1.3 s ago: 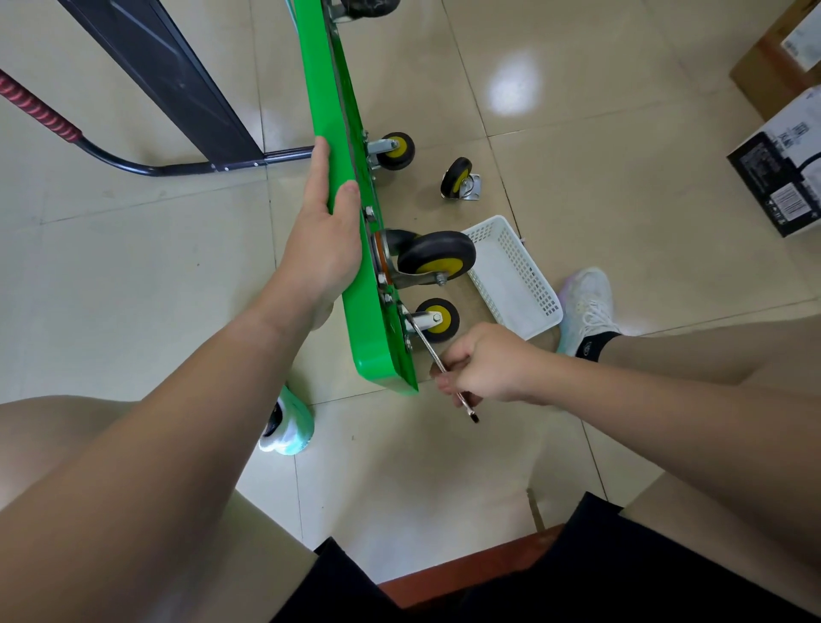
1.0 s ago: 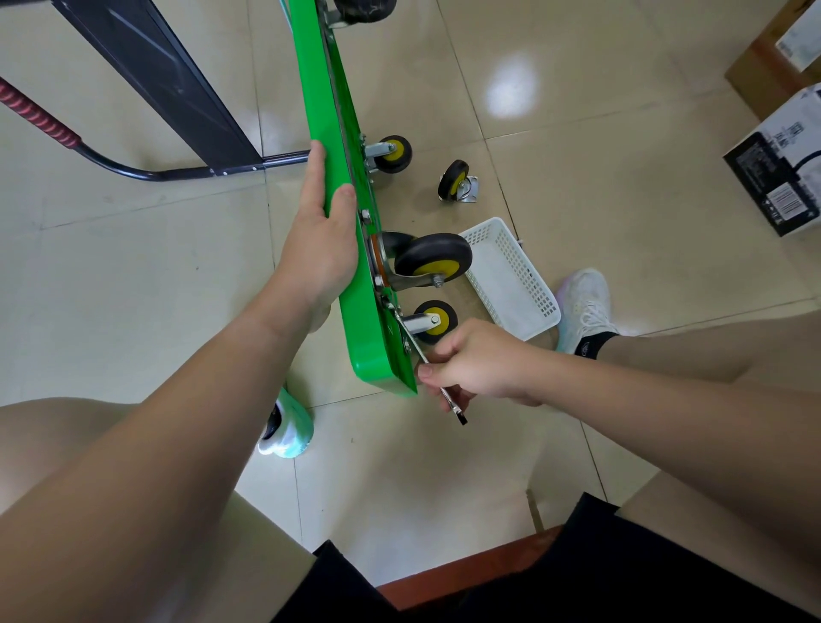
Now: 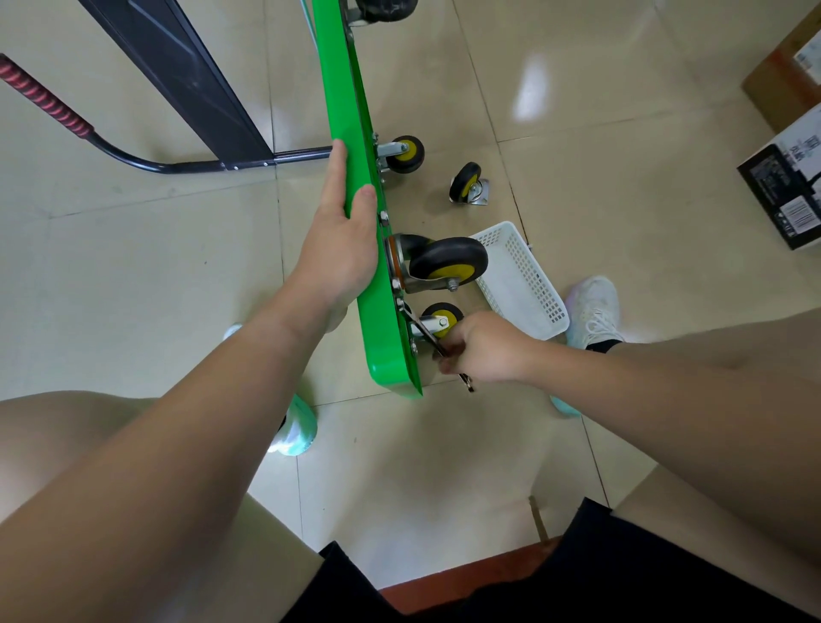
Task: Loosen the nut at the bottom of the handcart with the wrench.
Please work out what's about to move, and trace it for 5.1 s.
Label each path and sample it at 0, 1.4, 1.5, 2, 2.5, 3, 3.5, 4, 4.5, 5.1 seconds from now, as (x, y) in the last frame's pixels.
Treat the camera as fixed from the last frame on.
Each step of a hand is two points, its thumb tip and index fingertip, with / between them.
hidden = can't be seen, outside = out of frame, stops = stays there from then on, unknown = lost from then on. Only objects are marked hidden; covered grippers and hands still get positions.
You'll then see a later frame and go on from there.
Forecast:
silver open-ended wrench: (436, 346) (436, 366) (436, 366) (423, 334) (444, 360) (437, 367) (432, 349) (429, 331) (447, 367) (436, 365)
right hand: (438, 364)/(440, 364) (427, 373)/(435, 387) (430, 377)/(436, 389) (427, 356)/(418, 349) (440, 377)/(436, 376) (429, 370)/(433, 393) (431, 364)/(423, 363) (439, 349)/(430, 345) (438, 371)/(446, 394) (428, 370)/(426, 382)

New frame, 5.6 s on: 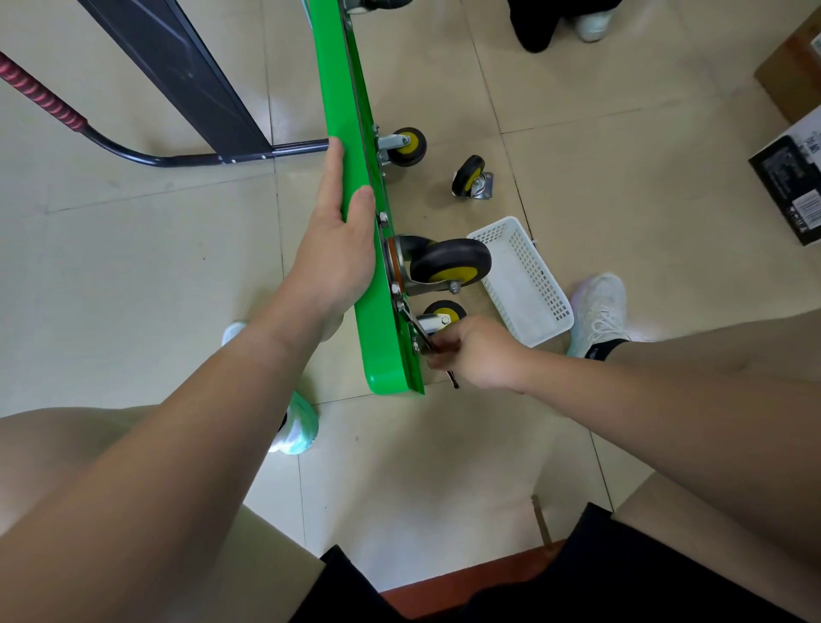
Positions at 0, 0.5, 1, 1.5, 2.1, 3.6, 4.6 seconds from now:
silver open-ended wrench: (430, 344) (444, 349) (443, 375) (435, 369) (424, 336) (423, 340) (444, 371)
right hand: (427, 362)/(420, 359) (444, 365)/(440, 363) (432, 379)/(441, 401) (428, 377)/(429, 388) (427, 353)/(422, 350) (421, 360)/(417, 353) (434, 370)/(436, 387)

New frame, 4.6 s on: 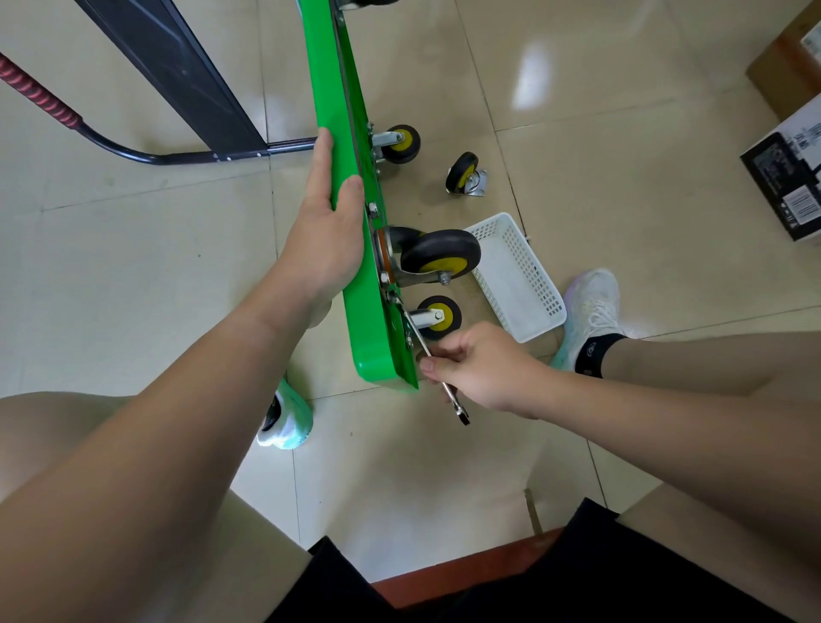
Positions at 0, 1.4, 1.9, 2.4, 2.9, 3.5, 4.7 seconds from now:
silver open-ended wrench: (432, 361) (430, 356) (432, 375) (424, 370) (419, 360) (429, 341) (417, 336)
right hand: (422, 360)/(425, 377) (427, 371)/(423, 368) (420, 379)/(422, 395) (410, 374)/(412, 382) (406, 369)/(404, 372) (428, 362)/(427, 358) (410, 354)/(405, 349)

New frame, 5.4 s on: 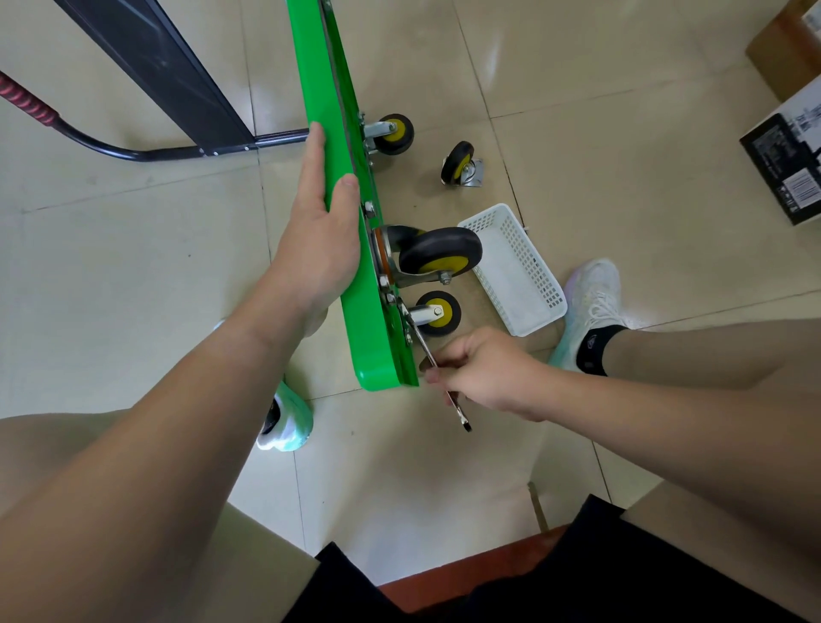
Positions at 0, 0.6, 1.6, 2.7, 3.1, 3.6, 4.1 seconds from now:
silver open-ended wrench: (435, 366) (421, 357) (431, 364) (426, 363) (411, 336) (430, 351) (423, 366)
right hand: (425, 374)/(423, 379) (408, 366)/(403, 366) (419, 374)/(420, 377) (414, 367)/(414, 377) (401, 354)/(398, 348) (420, 364)/(420, 364) (407, 372)/(411, 381)

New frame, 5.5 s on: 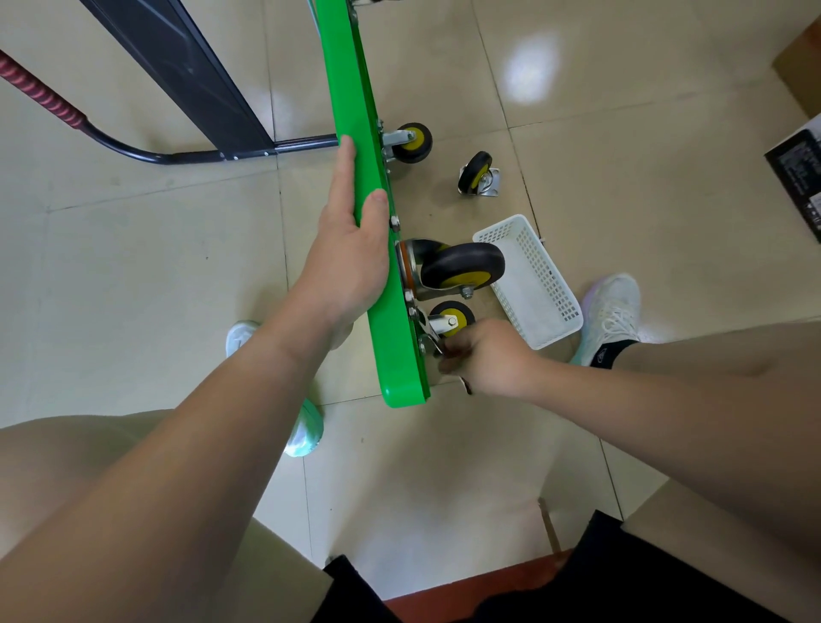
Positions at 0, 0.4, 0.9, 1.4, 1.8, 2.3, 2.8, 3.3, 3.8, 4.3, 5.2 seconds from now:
silver open-ended wrench: (441, 349) (452, 381) (437, 379) (449, 362) (477, 366) (454, 382) (433, 359) (453, 371) (447, 381) (440, 349) (483, 172)
right hand: (440, 367)/(437, 366) (435, 377)/(434, 387) (423, 382)/(428, 393) (442, 378)/(438, 374) (463, 374)/(463, 378) (439, 378)/(437, 387) (418, 370)/(413, 366) (442, 385)/(442, 390) (430, 379)/(433, 392) (428, 366)/(428, 361) (461, 182)/(471, 195)

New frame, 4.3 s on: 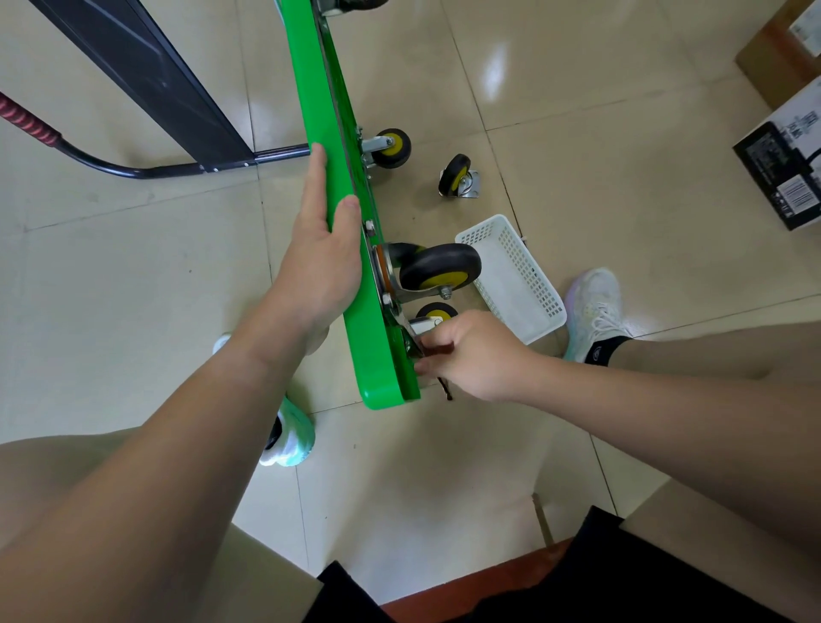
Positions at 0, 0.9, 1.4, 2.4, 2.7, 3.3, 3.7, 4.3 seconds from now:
silver open-ended wrench: (422, 349) (451, 175) (447, 185) (427, 102) (438, 126) (404, 139) (376, 130) (370, 155)
right hand: (411, 367)/(411, 362) (430, 185)/(441, 197) (431, 199)/(436, 170) (425, 161)/(398, 97) (427, 119)/(416, 143) (392, 120)/(373, 120) (363, 97)/(357, 109) (352, 183)/(342, 153)

